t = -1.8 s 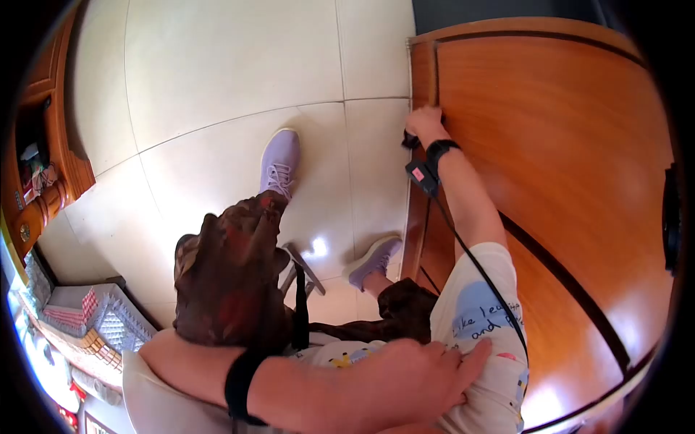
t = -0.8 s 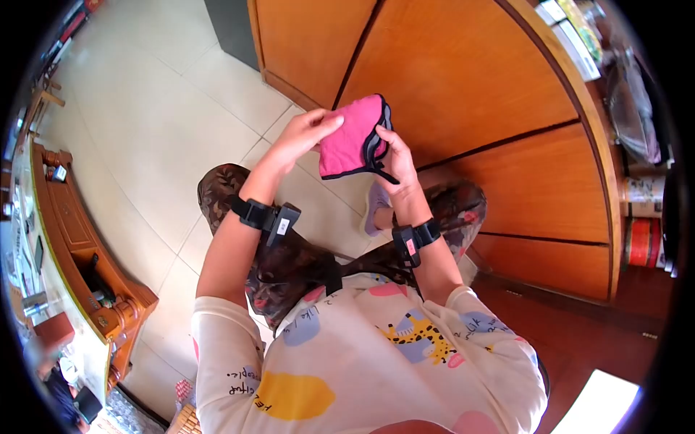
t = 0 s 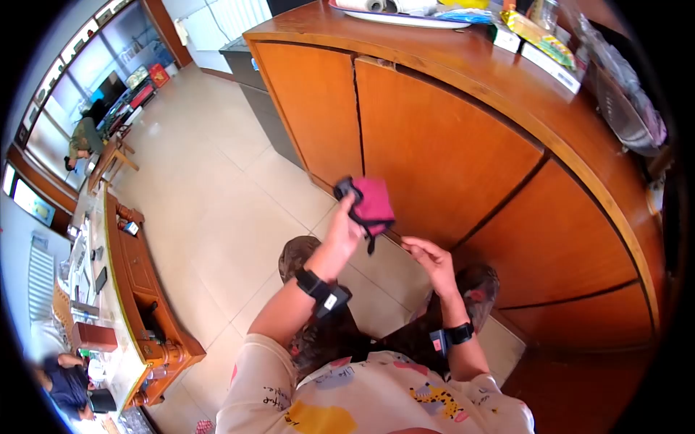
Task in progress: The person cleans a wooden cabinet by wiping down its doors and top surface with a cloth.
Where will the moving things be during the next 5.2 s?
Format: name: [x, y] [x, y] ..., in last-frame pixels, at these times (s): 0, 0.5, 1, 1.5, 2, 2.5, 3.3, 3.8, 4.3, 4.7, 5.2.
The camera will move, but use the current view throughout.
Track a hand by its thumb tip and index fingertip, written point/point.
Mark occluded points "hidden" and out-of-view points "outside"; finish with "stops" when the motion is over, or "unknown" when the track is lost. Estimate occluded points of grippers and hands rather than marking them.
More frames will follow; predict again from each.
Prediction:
pink cloth with black trim: [369, 204] [329, 77] [320, 77] [279, 68] [306, 106] [322, 68] [335, 126] [346, 124] [372, 206] [370, 175] [348, 129]
left hand: [345, 179]/[354, 175] [351, 86]/[334, 68] [340, 83]/[321, 69] [294, 65]/[277, 59] [324, 103]/[304, 101] [342, 75]/[322, 54] [343, 129]/[328, 111] [352, 151]/[354, 124] [376, 203]/[380, 198] [307, 153]/[336, 159] [279, 165]/[292, 160]
right hand: [416, 252]/[412, 242] [418, 259]/[416, 251] [413, 260]/[413, 255] [402, 261]/[401, 256] [399, 261]/[397, 254] [408, 265]/[407, 258] [401, 270]/[398, 261] [397, 272]/[394, 263] [404, 253]/[410, 235] [378, 166]/[381, 130] [352, 158]/[339, 142]

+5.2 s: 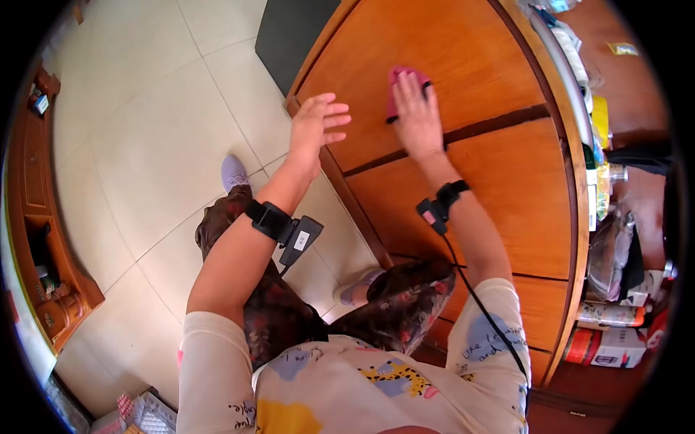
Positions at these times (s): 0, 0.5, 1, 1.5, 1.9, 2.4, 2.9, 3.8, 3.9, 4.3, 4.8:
pink cloth with black trim: [405, 91] [389, 79] [358, 101] outside [329, 107] outside [328, 48] [298, 98] [299, 99] [316, 127] [341, 125]
left hand: [317, 94]/[329, 93] [303, 82]/[318, 80] [293, 74]/[307, 71] [333, 91]/[347, 93] [347, 93]/[361, 95] [351, 102]/[364, 105] [354, 104]/[368, 110] [336, 119]/[351, 128] [337, 118]/[352, 130] [345, 122]/[356, 130] [325, 89]/[336, 91]
right hand: [387, 125]/[383, 97] [414, 76]/[403, 47] [356, 126]/[347, 106] outside [337, 128]/[324, 111] outside [329, 66]/[319, 46] [303, 109]/[297, 98] [304, 112]/[297, 100] [325, 147]/[316, 132] [330, 182]/[329, 177]

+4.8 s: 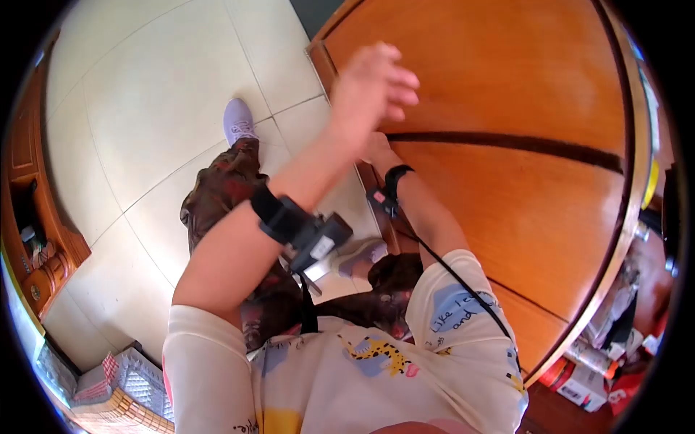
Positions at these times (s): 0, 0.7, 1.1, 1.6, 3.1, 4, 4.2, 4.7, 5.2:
pink cloth with black trim: [368, 78] [427, 90] [379, 113] [518, 156] [448, 264] [457, 310] [426, 310] [431, 262] [459, 271]
left hand: [370, 34]/[381, 39] outside outside [373, 35]/[374, 35] [454, 234]/[445, 219] [463, 313]/[459, 302] [452, 313]/[453, 301] [435, 250]/[423, 235] [471, 269]/[467, 251]
right hand: [346, 141]/[345, 134] [410, 113]/[409, 89] [381, 130]/[376, 117] [513, 185]/[539, 152] [468, 282]/[463, 276] [463, 305]/[481, 278] [428, 297]/[435, 285] [447, 273]/[447, 261] [467, 280]/[470, 275]

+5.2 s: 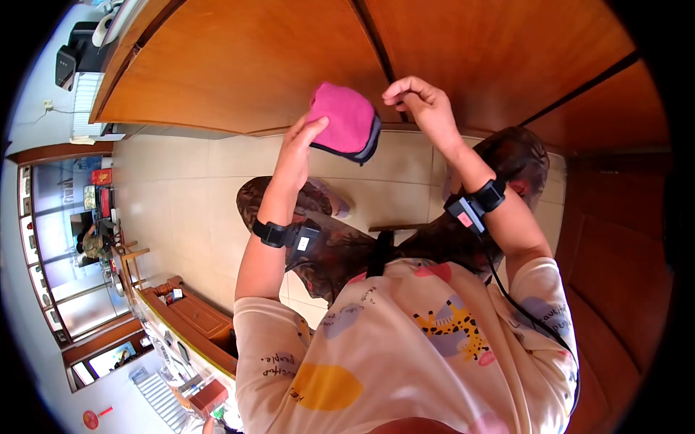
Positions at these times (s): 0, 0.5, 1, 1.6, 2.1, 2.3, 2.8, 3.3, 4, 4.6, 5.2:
pink cloth with black trim: [345, 122] [171, 81] [260, 76] [195, 58] [163, 67] [190, 70] [164, 61] [313, 22] [223, 41] [165, 64] [194, 70]
left hand: [320, 117]/[327, 106] [164, 74]/[163, 71] [289, 80]/[274, 74] [233, 58]/[214, 52] [186, 58]/[175, 67] [233, 67]/[218, 67] [200, 48]/[164, 50] [354, 55]/[356, 22] [255, 44]/[222, 39] [195, 61]/[182, 60] [213, 60]/[185, 60]
right hand: [407, 96]/[391, 94] [405, 109]/[389, 106] [402, 118]/[387, 118] [213, 7]/[162, 12] [200, 1]/outside [201, 2]/outside [201, 0]/outside [193, 13]/outside [188, 11]/outside [161, 37]/[113, 29] [146, 50]/[117, 28]

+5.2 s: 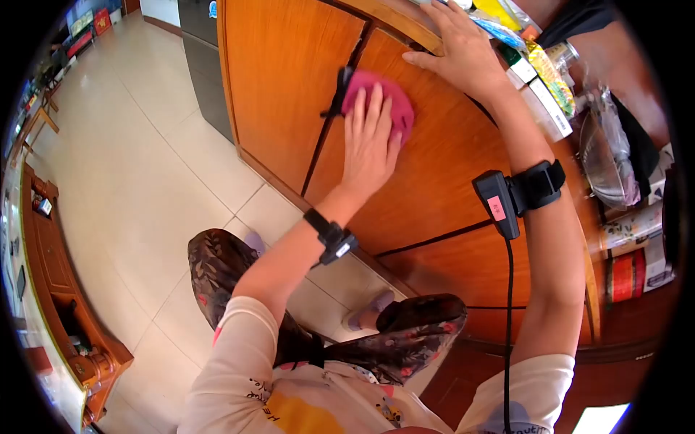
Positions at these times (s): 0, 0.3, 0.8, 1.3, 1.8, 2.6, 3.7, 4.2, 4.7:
pink cloth with black trim: [376, 102] [363, 115] [371, 85] [374, 67] [371, 85] hidden [384, 82] [418, 85] [403, 87]
left hand: [396, 122]/[385, 89] [378, 139]/[373, 110] [369, 111]/[388, 82] [367, 103]/[388, 76] [365, 117]/[385, 92] unknown
right hand: [413, 53]/[435, 5] [414, 50]/[426, 3] [413, 49]/[428, 4] [413, 50]/[424, 7] [414, 50]/[425, 9] [415, 50]/[424, 10] [469, 110]/[479, 45] [470, 111]/[484, 45] unknown

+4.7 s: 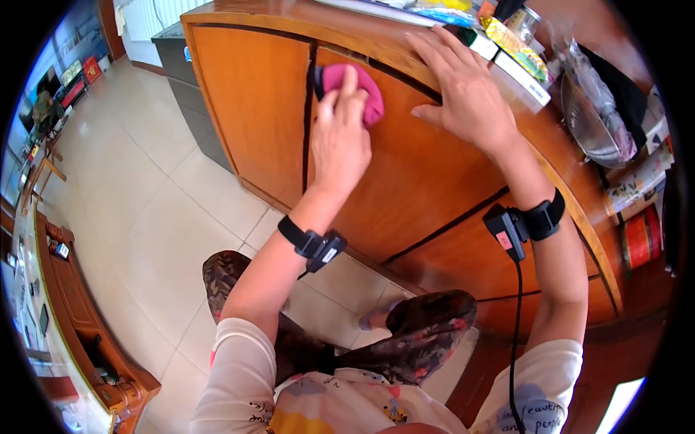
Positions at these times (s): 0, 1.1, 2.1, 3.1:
pink cloth with black trim: [350, 93] [411, 128] [426, 139] [376, 184]
left hand: [358, 137]/[370, 104] [387, 154]/[399, 118] [375, 153]/[388, 146] [339, 59]/[351, 12]

